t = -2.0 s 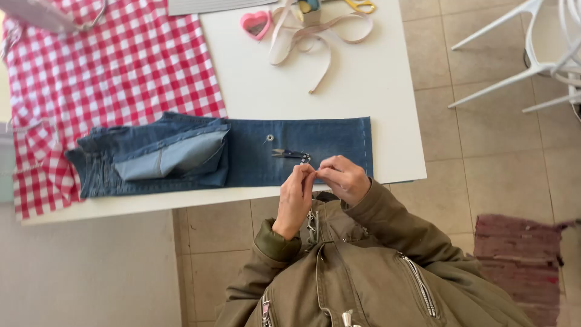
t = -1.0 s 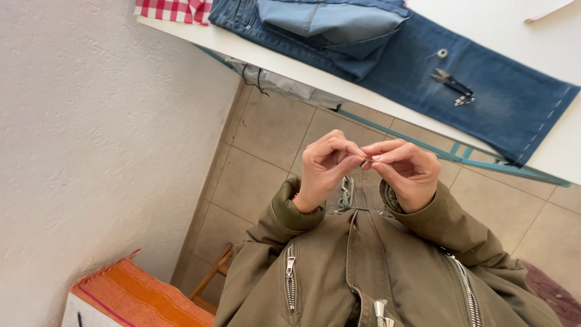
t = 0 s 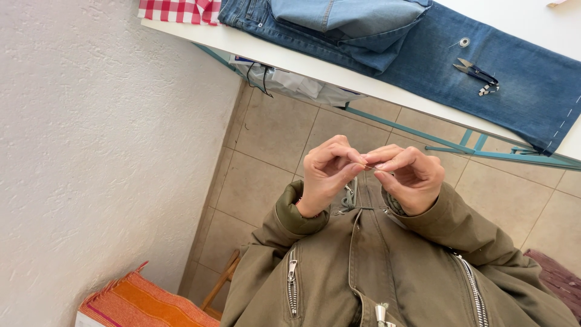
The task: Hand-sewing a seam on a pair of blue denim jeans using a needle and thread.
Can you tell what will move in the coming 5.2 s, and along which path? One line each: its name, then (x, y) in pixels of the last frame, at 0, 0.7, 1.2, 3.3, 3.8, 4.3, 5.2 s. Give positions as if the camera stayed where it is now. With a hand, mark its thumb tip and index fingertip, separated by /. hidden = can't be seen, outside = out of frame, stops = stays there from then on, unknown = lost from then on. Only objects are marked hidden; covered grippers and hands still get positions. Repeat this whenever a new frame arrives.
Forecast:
sewing needle: (372, 167) (370, 167) (371, 167) hidden hidden (342, 135) (360, 129)
length of white thread: (365, 168) (364, 167) (365, 167) (401, 111) (417, 128) (339, 135) (354, 130)
left hand: (363, 166)/(361, 161) (362, 165)/(359, 161) (364, 165)/(362, 161) (237, 77)/(240, 75) (292, 90)/(296, 88) (330, 122)/(330, 121) (343, 123)/(345, 117)

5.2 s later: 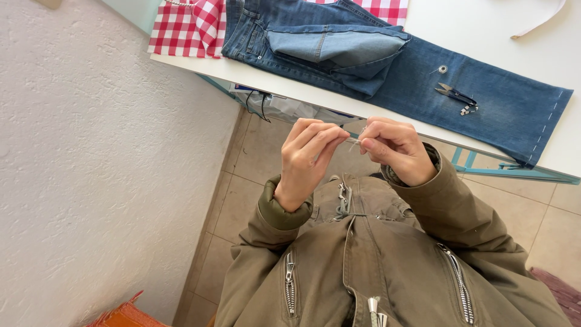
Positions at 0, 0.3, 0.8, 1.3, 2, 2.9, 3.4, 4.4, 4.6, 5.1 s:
sewing needle: (358, 142) (362, 139) (366, 139) (371, 141) (374, 147) (359, 154) (390, 145) (429, 121) (433, 95) hidden
length of white thread: (352, 143) (356, 144) (363, 141) (369, 143) (371, 147) (362, 150) (380, 151) (430, 116) (419, 98) (401, 90)
left hand: (342, 136)/(344, 130) (344, 141)/(345, 135) (357, 141)/(359, 132) (360, 147)/(369, 136) (364, 162)/(367, 157) (357, 151)/(354, 152) (371, 161)/(357, 164) (413, 123)/(417, 114) (398, 94)/(401, 87) (233, 38)/(233, 36)
right hand: (366, 143)/(366, 152) (372, 140)/(371, 150) (373, 140)/(372, 149) (376, 135)/(375, 145) (379, 143)/(378, 150) (358, 165)/(359, 165) (391, 143)/(396, 149) (435, 116)/(434, 122) (448, 91)/(446, 95) (568, 146)/(550, 152)

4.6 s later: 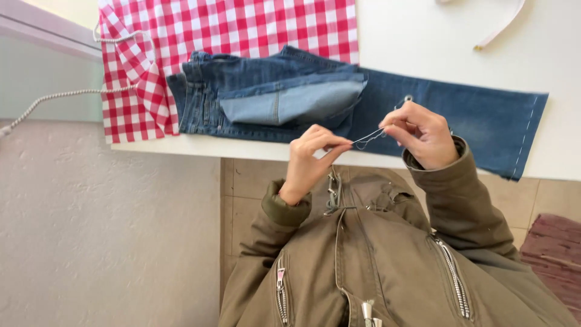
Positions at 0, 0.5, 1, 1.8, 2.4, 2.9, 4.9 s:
blue denim jeans: (354, 109) (354, 109) (330, 77) (331, 53) (333, 50) (334, 49) (328, 58)
sewing needle: (381, 128) hidden hidden (344, 16) (341, 16) (342, 12) hidden
length of white thread: (367, 139) (358, 114) (421, 97) (401, 62) (404, 59) (403, 59) (414, 45)
left hand: (345, 144)/(344, 139) (190, 129)/(188, 128) (327, 31)/(316, 33) (330, 21)/(333, 22) (333, 18)/(336, 20) stops
right hand: (394, 121)/(394, 123) (557, 102)/(540, 114) (508, 93)/(501, 96) (350, 22)/(352, 13) (348, 20)/(350, 13) (344, 20)/(349, 10) (468, 15)/(469, 16)

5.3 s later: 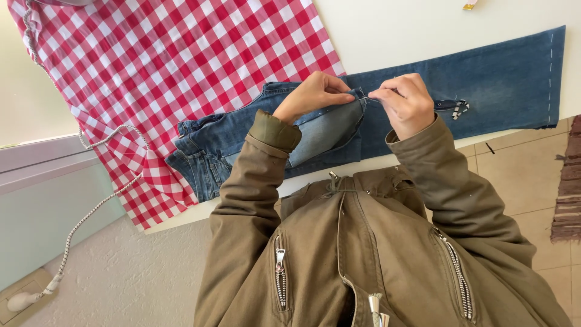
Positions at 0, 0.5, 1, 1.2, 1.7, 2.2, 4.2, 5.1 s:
length of white thread: (378, 102) (438, 93) (436, 92) (438, 93) (442, 92) (443, 92) hidden hidden

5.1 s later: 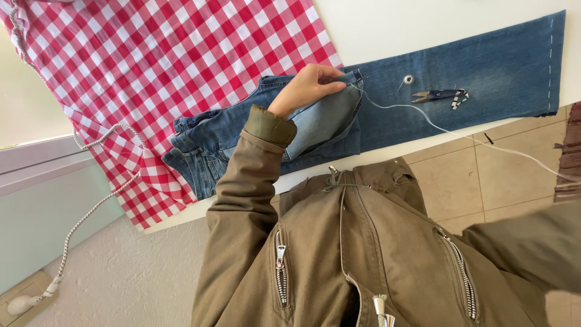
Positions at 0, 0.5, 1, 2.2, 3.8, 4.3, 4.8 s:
length of white thread: hidden (368, 103) (366, 103) (372, 102) hidden hidden (463, 120)
left hand: (343, 86)/(345, 79) (342, 91)/(345, 86) (344, 91)/(346, 87) (346, 96)/(349, 91) (343, 86)/(348, 79) stops

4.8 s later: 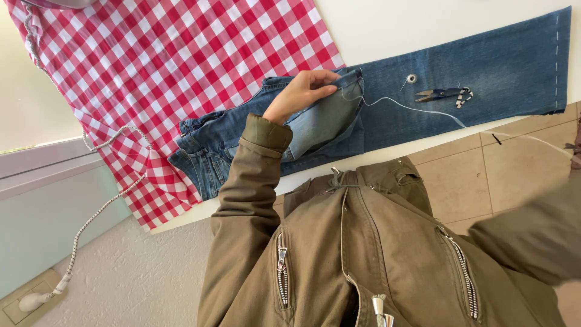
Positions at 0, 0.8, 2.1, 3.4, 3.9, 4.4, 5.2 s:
sewing needle: hidden (346, 89) (347, 91) (323, 162) hidden hidden (328, 87)
length of white thread: (458, 122) (358, 108) (360, 111) (338, 105) (402, 112) (467, 118) (350, 115)
left hand: (335, 90)/(342, 84) (334, 97)/(335, 93) (340, 104)/(339, 95) (336, 94)/(337, 85) (333, 91)/(337, 81) (333, 91)/(333, 84) (319, 99)/(316, 92)
right hand: (520, 118)/(531, 109) (360, 87)/(355, 84) (357, 87)/(354, 87) (346, 177)/(341, 165) unknown

